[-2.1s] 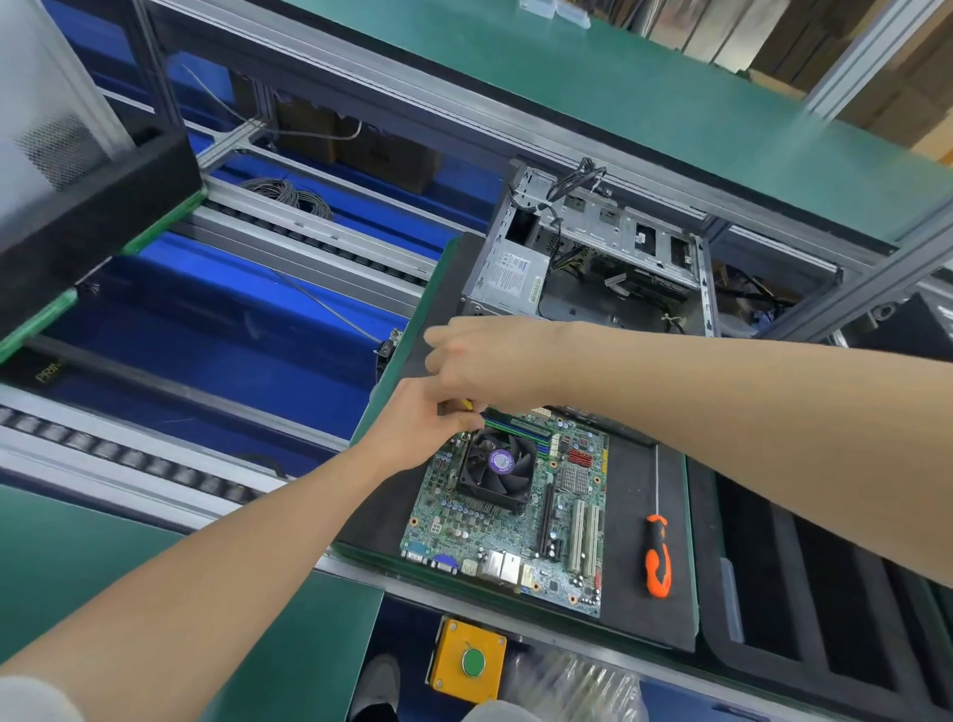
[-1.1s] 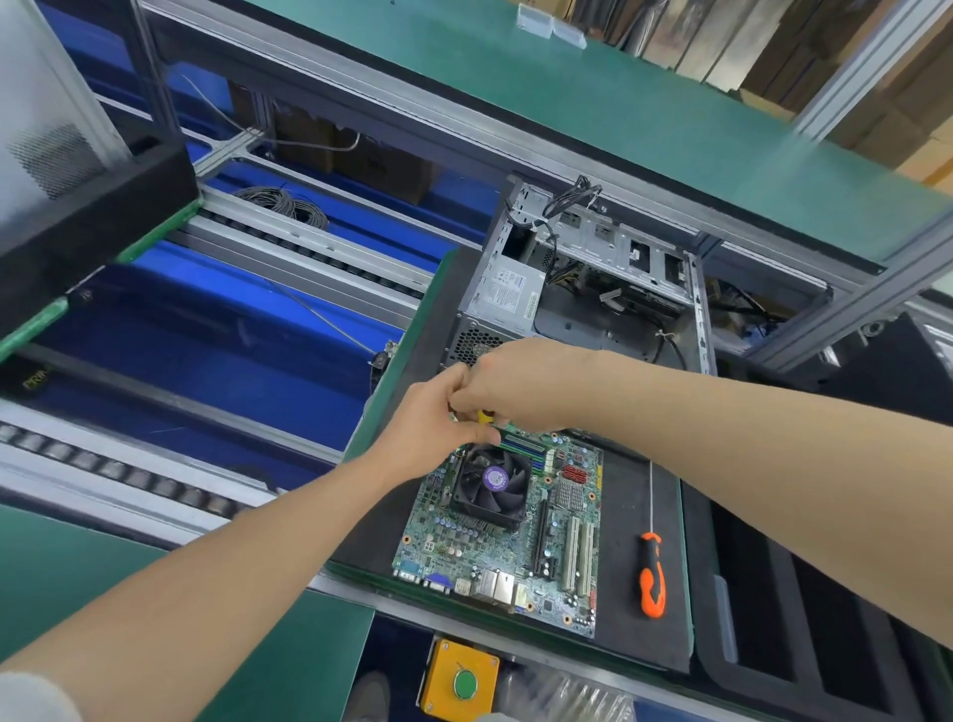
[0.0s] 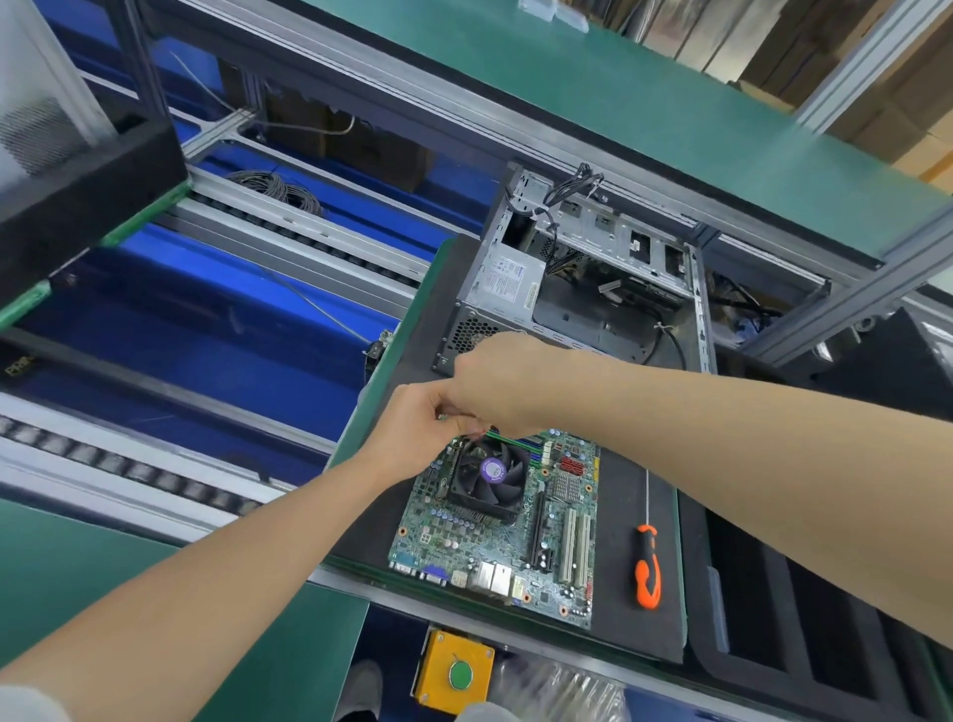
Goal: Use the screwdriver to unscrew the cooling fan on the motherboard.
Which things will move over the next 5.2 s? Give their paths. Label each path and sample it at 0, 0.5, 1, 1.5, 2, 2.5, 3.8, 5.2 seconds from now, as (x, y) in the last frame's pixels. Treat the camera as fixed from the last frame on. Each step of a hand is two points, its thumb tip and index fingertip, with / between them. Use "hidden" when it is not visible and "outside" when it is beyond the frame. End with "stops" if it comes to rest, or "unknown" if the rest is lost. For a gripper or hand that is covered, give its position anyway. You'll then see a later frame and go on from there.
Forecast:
left hand: (480, 421)/(485, 421) (482, 425)/(481, 411) (465, 436)/(471, 427) (477, 431)/(487, 417) (470, 431)/(475, 429) (480, 432)/(489, 417) (471, 425)/(487, 431) (477, 432)/(475, 427)
right hand: (484, 401)/(490, 404) (480, 401)/(493, 419) (471, 404)/(472, 405) (476, 393)/(506, 414) (480, 397)/(499, 399) (460, 393)/(509, 404) (480, 402)/(500, 415) (492, 398)/(477, 405)

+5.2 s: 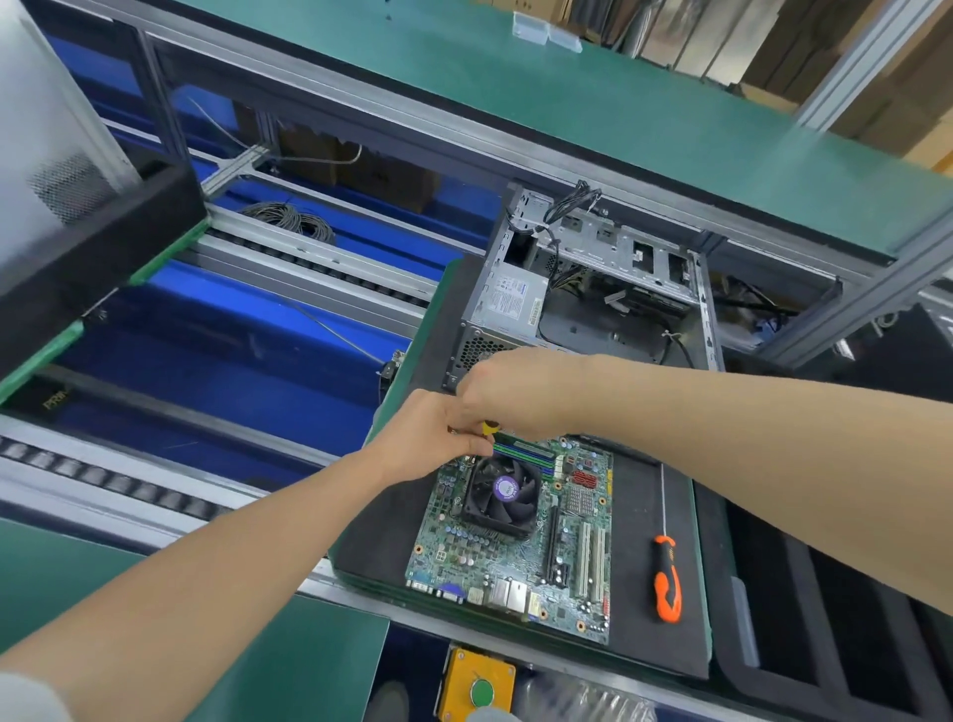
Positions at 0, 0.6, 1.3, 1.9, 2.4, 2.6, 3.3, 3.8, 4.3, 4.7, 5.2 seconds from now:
yellow and black screwdriver: (488, 429) (593, 498) (581, 508) (579, 504) (582, 483) (583, 475) (583, 439) (503, 434) (491, 428) (485, 438) (484, 437)
left hand: (487, 449)/(484, 444) (538, 557)/(567, 493) (521, 559)/(538, 525) (557, 508)/(569, 515) (559, 518)/(562, 506) (519, 563)/(545, 468) (488, 543)/(518, 442) (474, 536)/(481, 456) (466, 519)/(473, 457) stops
right hand: (498, 415)/(484, 422) (597, 484)/(631, 479) (590, 489)/(619, 489) (550, 479)/(599, 493) (564, 483)/(589, 485) (594, 463)/(606, 465) (583, 437)/(599, 437) (507, 430)/(530, 428) (506, 417)/(517, 415) (497, 417)/(509, 413) (491, 420)/(508, 420)

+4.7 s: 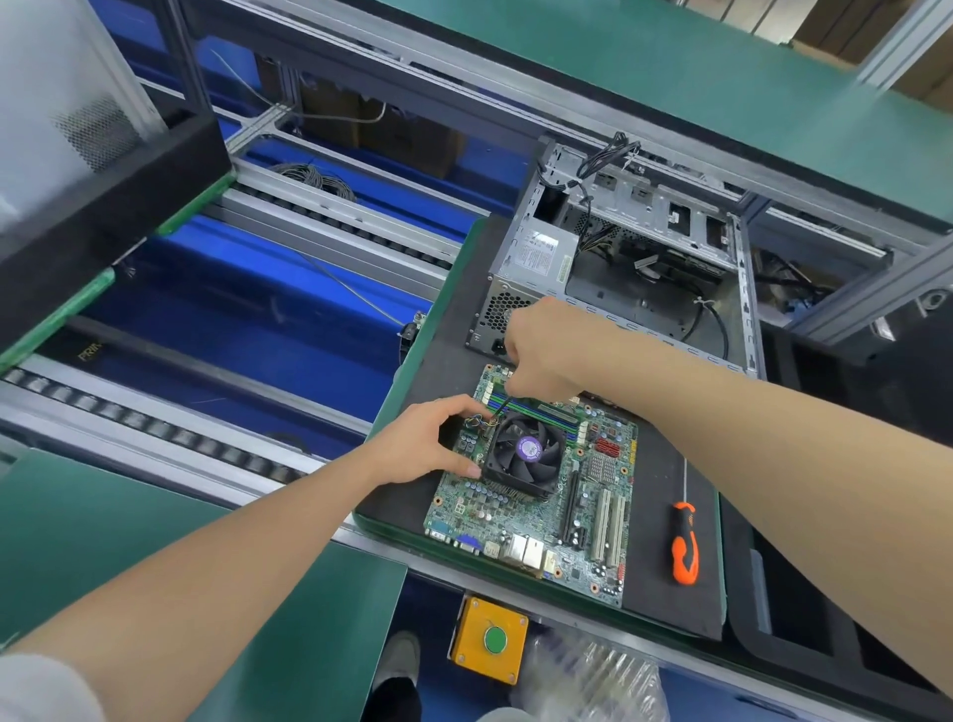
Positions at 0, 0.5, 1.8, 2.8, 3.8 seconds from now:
yellow and black screwdriver: (511, 390) (509, 391) (520, 370) (515, 376) (522, 381)
left hand: (485, 472)/(494, 412) (485, 473)/(495, 413) (513, 396)/(528, 402) (521, 404)/(521, 388) (527, 404)/(510, 395)
right hand: (524, 371)/(537, 365) (517, 374)/(535, 374) (506, 393)/(534, 376) (488, 360)/(551, 366) (488, 362)/(545, 366)

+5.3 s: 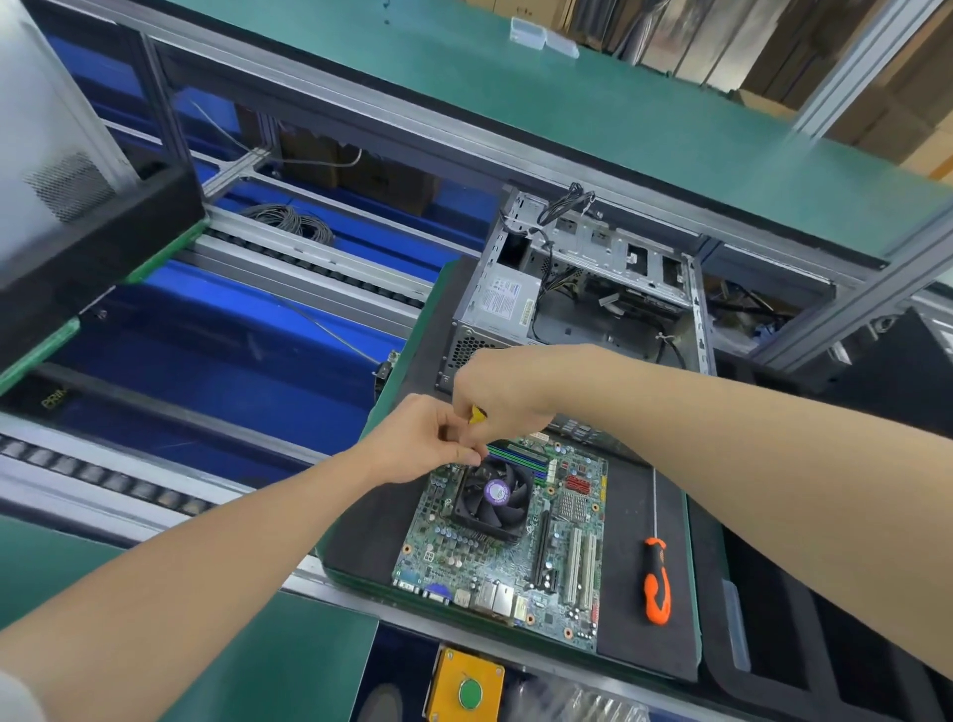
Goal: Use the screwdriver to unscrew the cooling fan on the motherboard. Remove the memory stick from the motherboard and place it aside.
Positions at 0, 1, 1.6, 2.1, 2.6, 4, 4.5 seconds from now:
yellow and black screwdriver: (478, 414) (568, 438) (696, 471) outside (933, 570) (751, 560) (639, 537)
black cooling fan with heatsink: (494, 496) (516, 468) (628, 491) (874, 558) (870, 592) (831, 595) (831, 595)
left hand: (477, 461)/(482, 454) (497, 507)/(499, 433) (657, 478)/(604, 484) (903, 542)/(846, 523) (916, 567)/(867, 550) (638, 501)/(664, 500) (463, 423)/(478, 420)
right hand: (460, 436)/(493, 434) (557, 439)/(569, 446) (633, 519)/(677, 494) (882, 560)/(903, 534) (891, 634)/(890, 576) (694, 530)/(714, 567) (612, 520)/(640, 520)

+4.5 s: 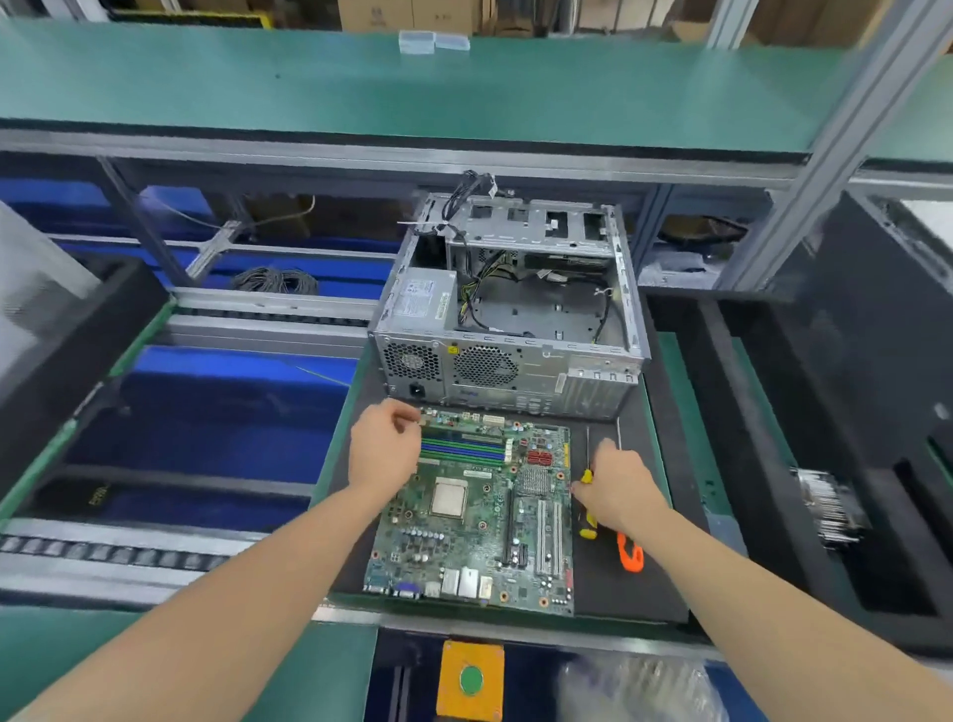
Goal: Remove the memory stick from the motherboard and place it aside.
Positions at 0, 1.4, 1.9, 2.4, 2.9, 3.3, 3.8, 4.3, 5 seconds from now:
green memory stick: (463, 435) (463, 435) (463, 435) (463, 435) (463, 435) (459, 433) (463, 403) (644, 387) (752, 399)
left hand: (407, 425)/(420, 418) (400, 416)/(406, 436) (401, 417)/(406, 436) (406, 414)/(410, 433) (404, 415)/(404, 436) (428, 423)/(438, 420) (445, 397)/(441, 383) (634, 363)/(632, 347) (755, 412)/(766, 402)
right hand: (576, 482)/(602, 475) (518, 434)/(517, 449) (523, 435)/(522, 454) (520, 436)/(521, 445) (521, 436)/(522, 444) (484, 439)/(489, 425) (490, 410)/(486, 410) (649, 409)/(642, 410) (752, 405)/(763, 397)

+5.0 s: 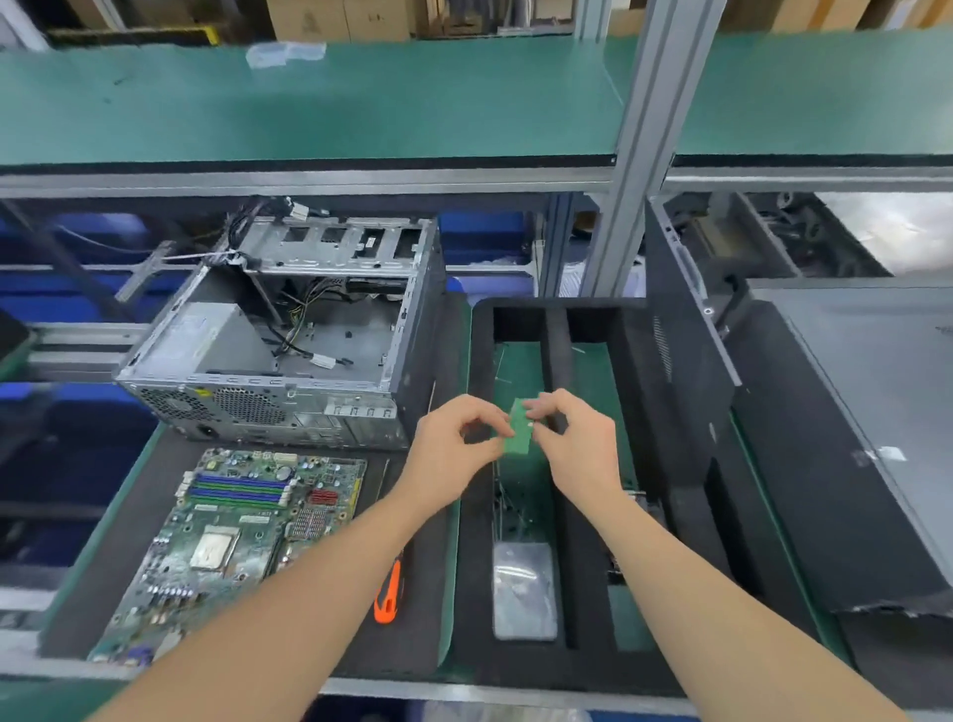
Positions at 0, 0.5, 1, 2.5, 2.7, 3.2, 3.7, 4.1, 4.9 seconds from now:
green memory stick: (518, 426) (482, 399) (482, 399) (448, 414) stops
square CPU chip: (211, 551) (211, 551) (211, 551) (211, 551) (211, 551) (211, 551) (211, 551) (211, 551) (191, 511)
left hand: (509, 442)/(510, 433) (468, 423)/(467, 388) (467, 440)/(474, 394) (189, 484)/(184, 484) (189, 482)/(182, 485) (219, 525)/(212, 473) (216, 527)/(217, 481) (190, 540)/(187, 524) (213, 534)/(191, 535)
right hand: (532, 430)/(531, 423) (481, 407)/(487, 408) (486, 401)/(495, 404) (280, 490)/(292, 489) (282, 491)/(285, 493) (197, 569)/(261, 503) (206, 569)/(266, 510) (224, 503)/(261, 496) (228, 504)/(261, 502)

